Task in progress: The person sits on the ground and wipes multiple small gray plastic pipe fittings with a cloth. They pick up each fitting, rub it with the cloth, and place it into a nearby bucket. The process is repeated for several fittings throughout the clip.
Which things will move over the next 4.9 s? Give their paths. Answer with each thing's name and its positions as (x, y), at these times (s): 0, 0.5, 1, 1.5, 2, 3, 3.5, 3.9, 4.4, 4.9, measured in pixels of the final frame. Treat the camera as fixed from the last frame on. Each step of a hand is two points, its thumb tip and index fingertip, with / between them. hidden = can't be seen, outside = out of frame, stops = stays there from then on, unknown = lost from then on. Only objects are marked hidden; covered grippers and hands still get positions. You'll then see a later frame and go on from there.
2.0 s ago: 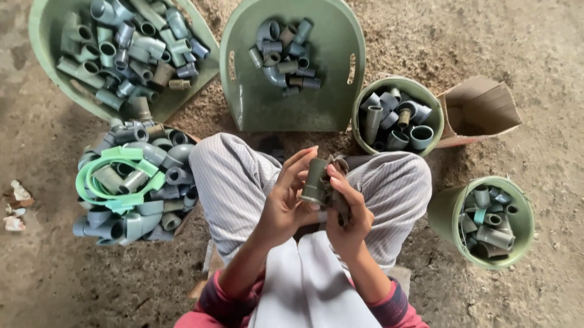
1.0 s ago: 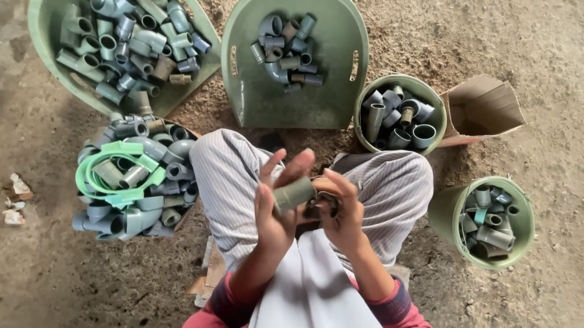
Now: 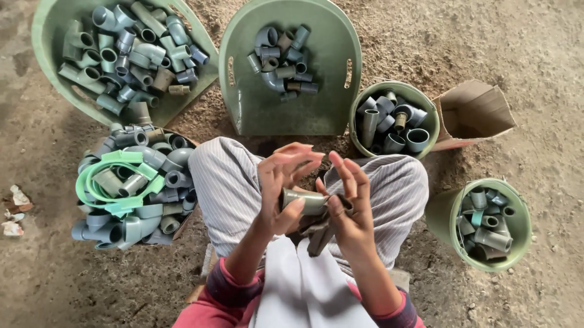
gray-brown cloth: (323, 226) (333, 204) (348, 198) (308, 200) (305, 207) (310, 210) (315, 203) (326, 202) (312, 201) (323, 200)
greenish-gray pipe coupling: (304, 202) (314, 180) (299, 188) (295, 192) (295, 195) (297, 201) (295, 188) (296, 205) (298, 194) (310, 180)
left hand: (308, 201)/(290, 158) (307, 182)/(307, 157) (279, 187)/(296, 170) (275, 172)/(279, 150) (283, 180)/(289, 147) (286, 188)/(292, 154) (258, 181)/(294, 149) (256, 223)/(290, 145) (292, 215)/(289, 137) (295, 169)/(300, 147)
right hand: (330, 195)/(347, 163) (340, 193)/(362, 172) (383, 175)/(382, 157) (303, 204)/(301, 193) (294, 209)/(295, 201) (311, 187)/(309, 182) (309, 194)/(310, 182) (336, 183)/(330, 177) (306, 207)/(316, 173) (330, 197)/(345, 164)

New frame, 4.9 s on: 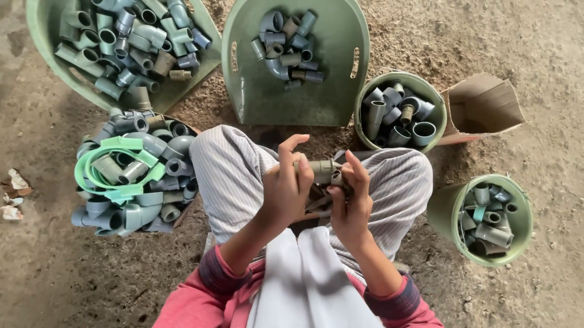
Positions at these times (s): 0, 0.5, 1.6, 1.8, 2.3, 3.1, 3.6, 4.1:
gray-brown cloth: (328, 193) (348, 194) (338, 109) (322, 102) (328, 98) (318, 151) (317, 163) (335, 178)
greenish-gray pipe coupling: (316, 172) (338, 164) (397, 117) stops
blue-gray pipe coupling: (314, 77) (314, 77) (314, 77) (314, 77) (321, 77) (304, 167) (302, 172) (310, 180)
left hand: (301, 160)/(306, 138) (341, 173)/(355, 169) (298, 104)/(297, 95) (291, 101)/(291, 90) (306, 93)/(309, 78) (307, 147)/(319, 142) (282, 156)/(298, 134) (298, 161)/(327, 156)
right hand: (336, 190)/(353, 157) (358, 158)/(348, 141) (333, 96)/(339, 87) (319, 90)/(330, 77) (325, 85)/(325, 74) (310, 180)/(297, 151) (310, 166)/(311, 152) (325, 167)/(326, 162)

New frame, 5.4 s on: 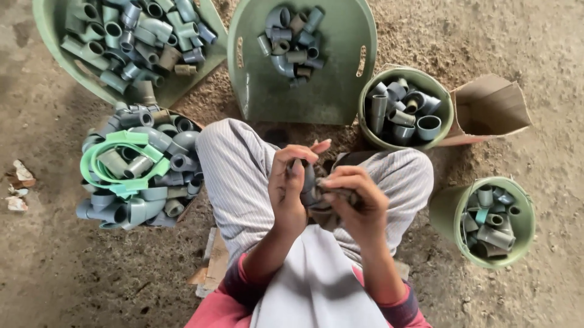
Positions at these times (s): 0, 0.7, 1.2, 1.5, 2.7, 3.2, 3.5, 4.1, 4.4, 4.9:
gray-brown cloth: (330, 202) (336, 182) (338, 194) (336, 189) (318, 181) (318, 207) (329, 197) (334, 204) (336, 194) (334, 189)
blue-gray pipe coupling: (306, 182) (315, 178) (312, 192) (311, 182) (299, 178) (295, 177) (306, 182) (304, 190) (318, 180) (313, 194)
left hand: (296, 163)/(305, 154) (301, 163)/(310, 147) (299, 167)/(326, 137) (293, 162)/(321, 148) (277, 162)/(300, 170) (268, 157)/(292, 155) (291, 160)/(321, 153) (295, 168)/(325, 142) (302, 171)/(318, 144) (297, 170)/(308, 177)
right hand: (322, 190)/(325, 183) (326, 184)/(330, 180) (328, 179)/(328, 170) (323, 188)/(327, 180) (313, 193)/(310, 190) (315, 180)/(316, 174) (324, 178)/(324, 171) (323, 186)/(326, 177) (320, 191)/(321, 187) (327, 179)/(329, 173)

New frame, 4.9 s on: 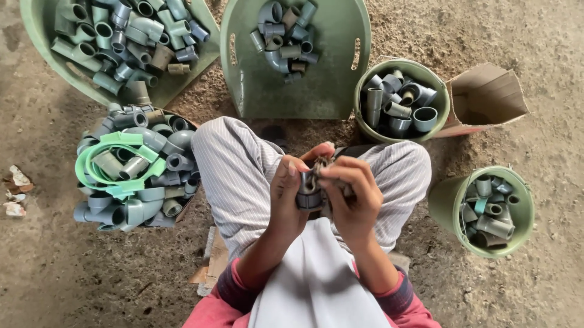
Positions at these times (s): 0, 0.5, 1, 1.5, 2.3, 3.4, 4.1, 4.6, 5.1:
gray-brown cloth: (328, 184) (316, 184) (326, 190) (308, 179) (324, 197) (409, 164) (376, 183) (377, 208) (379, 174)
blue-gray pipe coupling: (308, 190) (297, 182) (307, 181) (299, 186) (296, 189) (379, 186) (373, 160) (363, 162) (402, 132)
left hand: (291, 166)/(303, 173) (271, 166)/(287, 176) (295, 169)/(294, 167) (276, 164)/(300, 163) (268, 172)/(295, 154) (394, 213)/(380, 156) (370, 151)/(371, 150) (392, 173)/(373, 136) (409, 139)/(403, 125)
right hand: (321, 174)/(323, 168) (305, 196)/(302, 197) (327, 181)/(327, 178) (303, 193)/(300, 194) (316, 183)/(313, 181) (433, 163)/(454, 156) (371, 179)/(395, 158) (373, 176)/(363, 161) (398, 153)/(385, 150)

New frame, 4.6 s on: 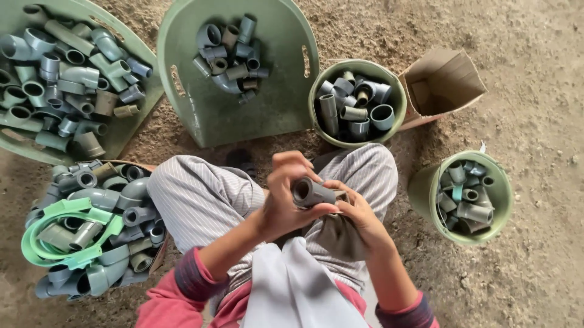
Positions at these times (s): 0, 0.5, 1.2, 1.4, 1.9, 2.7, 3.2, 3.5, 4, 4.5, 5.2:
gray-brown cloth: (341, 232) (347, 186) (369, 147) (379, 154) (377, 143) (256, 107) (292, 162) (256, 211) (266, 227) (264, 240) (268, 230)
blue-gray pipe coupling: (313, 193) (355, 146) (361, 102) stops
greenish-gray pipe coupling: (236, 72) (236, 72) (236, 72) (236, 72) (236, 72) (236, 83) (222, 167) (218, 213) (231, 228) (252, 234) (250, 224)
left hand: (335, 209)/(307, 176) (363, 154)/(353, 140) (325, 106)/(319, 90) (326, 112)/(309, 106) (313, 108)/(305, 101) (236, 85)/(231, 86) (207, 160)/(223, 150) (211, 213)/(234, 194) (225, 223)/(229, 178) (231, 219)/(254, 176) (225, 210)/(250, 181)
right hand: (331, 201)/(322, 183) (362, 161)/(348, 160) (390, 137)/(395, 128) (394, 131)/(393, 133) (398, 127)/(411, 125) (244, 93)/(243, 75) (314, 165)/(317, 133) (256, 208)/(252, 200) (268, 212)/(263, 204) (262, 221)/(255, 220) (265, 219)/(265, 212)

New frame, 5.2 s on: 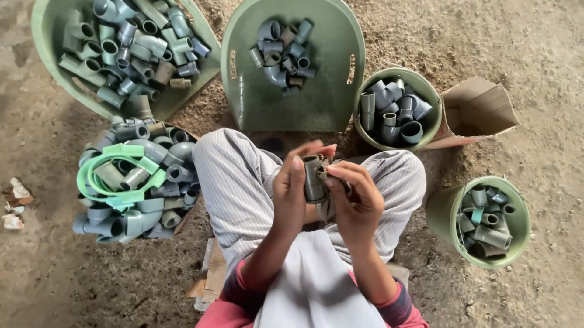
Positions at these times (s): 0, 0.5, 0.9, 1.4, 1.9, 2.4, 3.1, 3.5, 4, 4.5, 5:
greenish-gray pipe coupling: (313, 179) (312, 189) (314, 190) (308, 180) (309, 183) (302, 177) (304, 178) (315, 189) (314, 196) (311, 188) (311, 195)
left hand: (295, 160)/(318, 141) (298, 160)/(317, 154) (298, 164)/(318, 153) (287, 166)/(310, 153) (287, 158)/(307, 166) (293, 165)/(300, 157) (297, 170)/(314, 146) (296, 167)/(320, 149) (295, 167)/(332, 143) (299, 174)/(309, 150) (293, 187)/(314, 170)
right hand: (328, 176)/(330, 169) (331, 178)/(323, 179) (330, 174)/(324, 171) (326, 181)/(323, 179) (331, 176)/(323, 179) (322, 177)/(315, 180) (321, 184)/(318, 179) (331, 172)/(325, 168) (333, 175)/(329, 173) (323, 179)/(321, 172) (323, 175)/(321, 167)

